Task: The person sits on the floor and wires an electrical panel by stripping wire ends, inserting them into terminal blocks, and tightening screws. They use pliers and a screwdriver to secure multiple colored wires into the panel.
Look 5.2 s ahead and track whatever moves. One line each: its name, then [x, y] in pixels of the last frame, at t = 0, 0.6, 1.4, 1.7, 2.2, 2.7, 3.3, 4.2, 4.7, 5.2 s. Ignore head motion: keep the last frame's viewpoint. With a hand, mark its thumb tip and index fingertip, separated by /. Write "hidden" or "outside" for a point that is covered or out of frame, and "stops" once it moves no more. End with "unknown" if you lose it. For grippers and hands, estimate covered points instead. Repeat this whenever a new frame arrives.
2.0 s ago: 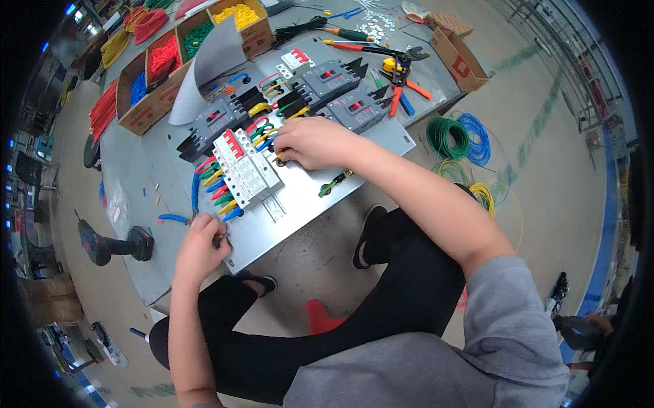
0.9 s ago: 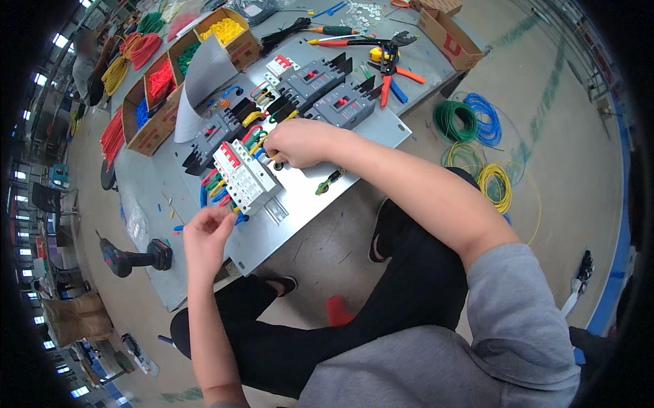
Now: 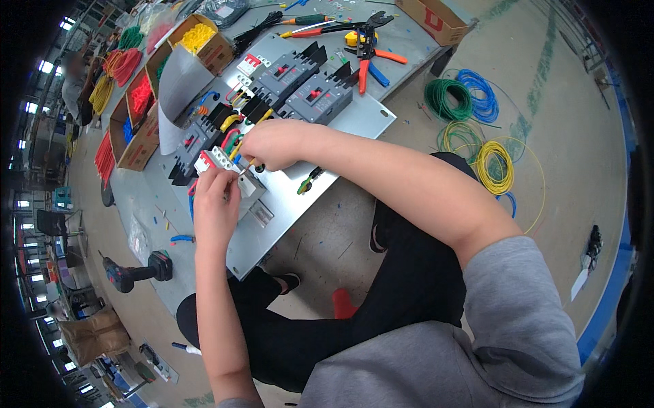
black crimping pliers with red-orange handles: [347, 27] [347, 27] [347, 27] [347, 27] [347, 27] [347, 27] [348, 27] [285, 144] [297, 187] [297, 195]
left hand: [233, 183]/[233, 178] [237, 182]/[236, 178] [242, 176]/[234, 162] [242, 179]/[232, 175] [243, 176]/[235, 183] [247, 176]/[242, 181] [236, 177]/[228, 182] [279, 216]/[267, 199] [322, 208]/[328, 228] [324, 209]/[333, 231]
right hand: [266, 163]/[261, 159] [265, 163]/[262, 160] [258, 169]/[253, 164] [259, 167]/[256, 164] [259, 168]/[255, 164] [370, 35]/[388, 36] [360, 36]/[360, 46] [342, 195]/[318, 190] [332, 207]/[319, 212] [319, 210]/[316, 216]

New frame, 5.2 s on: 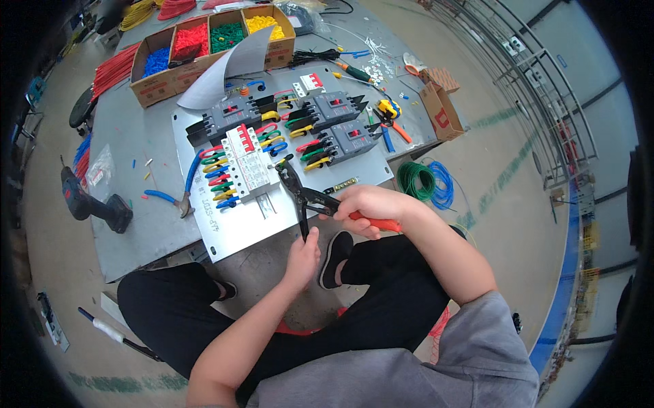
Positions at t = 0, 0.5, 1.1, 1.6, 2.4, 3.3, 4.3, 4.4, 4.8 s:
black crimping pliers with red-orange handles: [312, 201] [303, 192] [304, 186] [296, 185] [317, 184] [363, 187] [331, 183] [334, 180] [332, 177]
left hand: [314, 225]/[313, 247] [310, 217]/[309, 240] [313, 213]/[313, 237] [323, 219]/[323, 244] [270, 180]/[272, 167] [267, 163]/[265, 164] [271, 161]/[261, 161] [271, 162]/[263, 162] [279, 164]/[269, 161]
right hand: [338, 216]/[326, 223] [329, 206]/[317, 214] [330, 189]/[324, 196] [333, 182]/[333, 190] [330, 164]/[360, 168] [375, 202]/[363, 208] [337, 188]/[354, 190] [339, 187]/[354, 189] [345, 182]/[352, 185]

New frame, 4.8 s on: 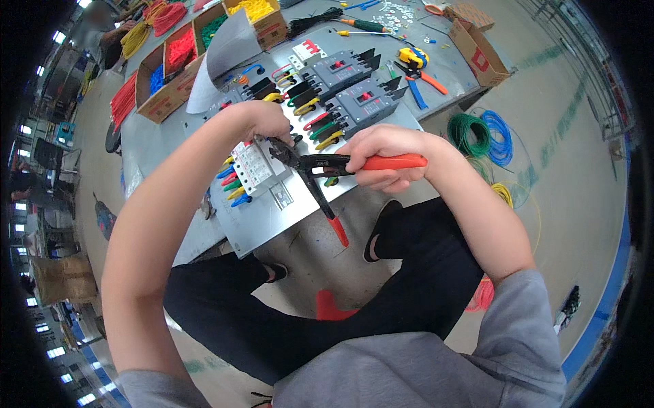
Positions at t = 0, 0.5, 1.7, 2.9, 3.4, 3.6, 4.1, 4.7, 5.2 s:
black crimping pliers with red-orange handles: [315, 167] [308, 171] [307, 177] [305, 169] [303, 173] [303, 172] [298, 178] [298, 174] [303, 176]
left hand: [291, 147]/[281, 146] [299, 146]/[289, 146] [322, 230]/[310, 227] [275, 157]/[275, 151] [276, 157]/[270, 159] [277, 157]/[271, 159] [278, 158]/[274, 158] [279, 153]/[277, 157] [281, 152]/[280, 154]
right hand: [349, 164]/[358, 165] [341, 169]/[354, 175] [329, 186]/[341, 194] [331, 171]/[344, 178] [332, 179]/[348, 185] [331, 179]/[343, 184] [330, 195]/[342, 203] [320, 180]/[336, 183] [325, 192]/[334, 196]

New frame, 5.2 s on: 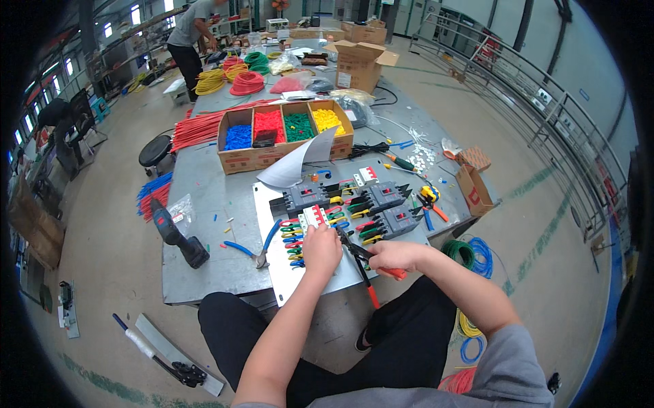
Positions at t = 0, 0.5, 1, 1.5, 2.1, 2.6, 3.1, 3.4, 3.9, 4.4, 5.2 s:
black crimping pliers with red-orange handles: [360, 255] [359, 256] [358, 256] [357, 256] [357, 254] [359, 253] [356, 255] [353, 258] [350, 261] [333, 255] [331, 262]
left hand: [336, 238]/[334, 240] [335, 240]/[333, 241] [335, 240]/[332, 241] [335, 241]/[332, 242] [335, 239]/[332, 238] [335, 238]/[332, 237] [336, 239]/[332, 237] [334, 239]/[331, 236] [344, 305]/[326, 297] [341, 298]/[343, 299] [342, 313]/[340, 311]
right hand: [373, 267]/[376, 271] [376, 272]/[376, 274] [376, 274]/[375, 275] [373, 275]/[376, 275] [375, 274]/[376, 275] [379, 265]/[376, 268] [375, 272]/[373, 274] [367, 281]/[365, 276] [359, 283]/[360, 281] [365, 289]/[359, 286] [357, 289]/[356, 281]

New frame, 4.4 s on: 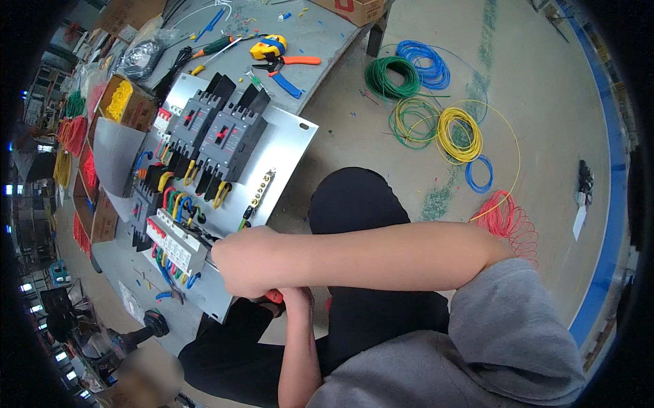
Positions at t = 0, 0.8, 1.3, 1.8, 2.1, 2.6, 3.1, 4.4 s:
black crimping pliers with red-orange handles: [207, 245] [214, 252] [238, 231] [235, 218] [233, 218] [233, 215] [238, 220] [217, 233]
left hand: [267, 262]/[277, 249] [281, 275]/[284, 266] [276, 242]/[290, 237] [266, 241]/[296, 248] [267, 237]/[296, 242] [270, 241]/[283, 235] [270, 243]/[283, 237] [193, 229]/[190, 228]
right hand: [250, 278]/[249, 269] [243, 284]/[242, 265] [249, 248]/[248, 245] [258, 240]/[259, 229] [250, 250]/[251, 236] [243, 240]/[249, 242] [246, 240]/[254, 243] [229, 244]/[240, 257]

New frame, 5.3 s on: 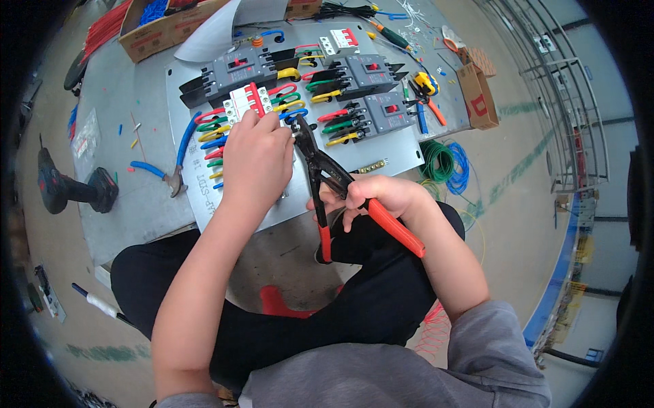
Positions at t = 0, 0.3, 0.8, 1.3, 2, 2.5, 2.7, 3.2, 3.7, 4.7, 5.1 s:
black crimping pliers with red-orange handles: [323, 168] [322, 168] [323, 163] [321, 165] [323, 166] [324, 168] [323, 169] [326, 177] [311, 179] [326, 172] [325, 172]
small metal crimp terminal: [293, 132] hidden hidden hidden [295, 133] [294, 135] [293, 135] [292, 137] [268, 139] [289, 138] [293, 138]
left hand: [289, 141]/[285, 140] [288, 140]/[284, 141] [288, 139]/[285, 137] [290, 140]/[287, 136] [289, 139]/[286, 135] [287, 139]/[282, 137] [287, 139]/[283, 136] [284, 142]/[279, 140] [262, 144]/[258, 140] [285, 148]/[278, 146] [289, 146]/[283, 146]
right hand: [344, 197]/[330, 205] [340, 201]/[331, 206] [346, 185]/[334, 198] [349, 187]/[329, 207] [344, 184]/[330, 207] [342, 188]/[325, 206] [340, 190]/[323, 209] [329, 191]/[317, 210] [308, 202]/[324, 224] [346, 198]/[320, 214] [350, 206]/[326, 213]

